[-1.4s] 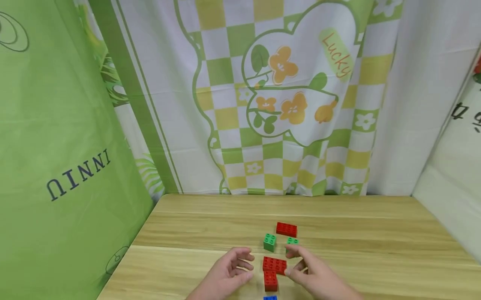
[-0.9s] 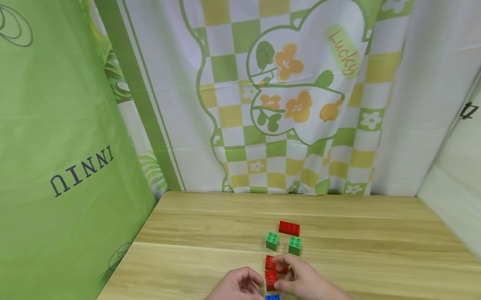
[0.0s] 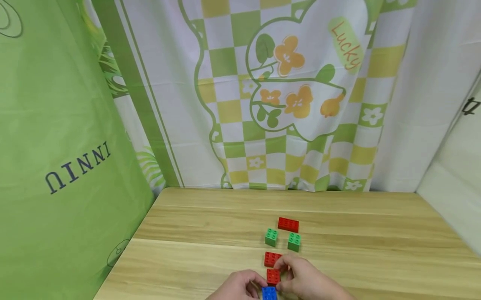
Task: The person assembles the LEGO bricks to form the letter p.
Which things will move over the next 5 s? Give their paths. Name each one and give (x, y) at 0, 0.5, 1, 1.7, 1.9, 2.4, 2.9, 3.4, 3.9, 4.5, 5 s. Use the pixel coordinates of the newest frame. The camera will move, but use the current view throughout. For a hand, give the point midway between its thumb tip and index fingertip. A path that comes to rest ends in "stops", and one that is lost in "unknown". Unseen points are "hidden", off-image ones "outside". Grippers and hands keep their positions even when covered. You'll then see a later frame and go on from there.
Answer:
left hand: (269, 292) (267, 287) (269, 285) (273, 282) (274, 285) (269, 277) (271, 280) (270, 281) (270, 277) stops
right hand: (279, 277) (281, 270) (274, 277) (274, 282) (274, 281) (273, 282) (273, 285) (273, 286) (281, 272) (288, 258) (286, 262)

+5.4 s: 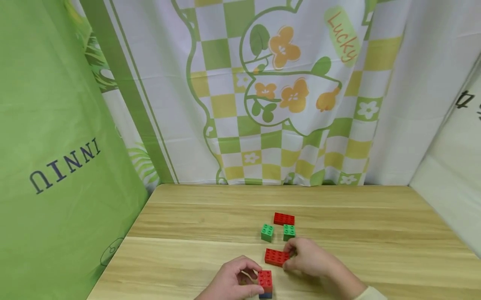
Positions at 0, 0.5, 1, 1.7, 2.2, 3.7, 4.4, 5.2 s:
red square brick: (265, 281) (265, 280) (265, 281) (268, 289) stops
long flat red brick: (277, 257) (281, 258) (281, 263) (275, 276) (275, 276) (277, 277) stops
right hand: (287, 259) (291, 261) (290, 264) (286, 278) (285, 277) (286, 278) (292, 266) (293, 228)

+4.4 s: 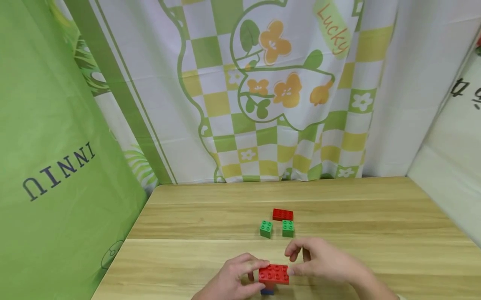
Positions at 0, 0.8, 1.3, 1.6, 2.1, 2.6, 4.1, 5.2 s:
green square brick: (288, 228) (288, 228) (286, 237) (280, 240) (267, 261) (265, 268) stops
left hand: (271, 272) (270, 272) (269, 271) (268, 267) (265, 262) (268, 266) (268, 270) (267, 270)
right hand: (289, 261) (291, 224) (290, 235) (284, 238) (273, 259) (270, 266) (271, 273) (267, 228)

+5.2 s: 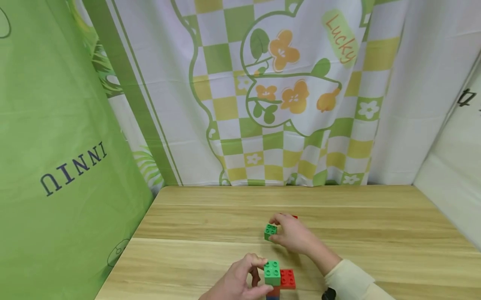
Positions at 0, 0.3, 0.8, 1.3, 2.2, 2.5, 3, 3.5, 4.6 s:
green square brick: (271, 232) (270, 234) (279, 239) (298, 249) (296, 268) (296, 268) (295, 271) stops
right hand: (272, 231) (274, 233) (285, 238) (305, 248) (302, 268) (300, 271) (302, 276) (302, 278) (293, 217)

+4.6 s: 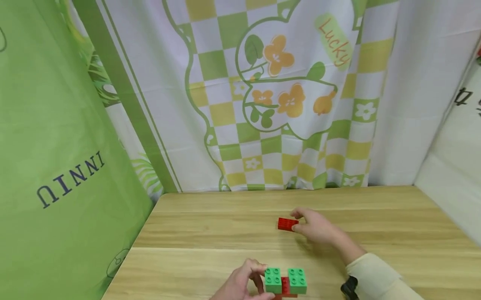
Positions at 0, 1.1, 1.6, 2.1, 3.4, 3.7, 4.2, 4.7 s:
long flat red brick: (287, 224) (283, 226) (277, 238) (274, 262) (277, 268) stops
right hand: (293, 221) (291, 225) (289, 239) (287, 263) (290, 272) (291, 273) (290, 278) (292, 284)

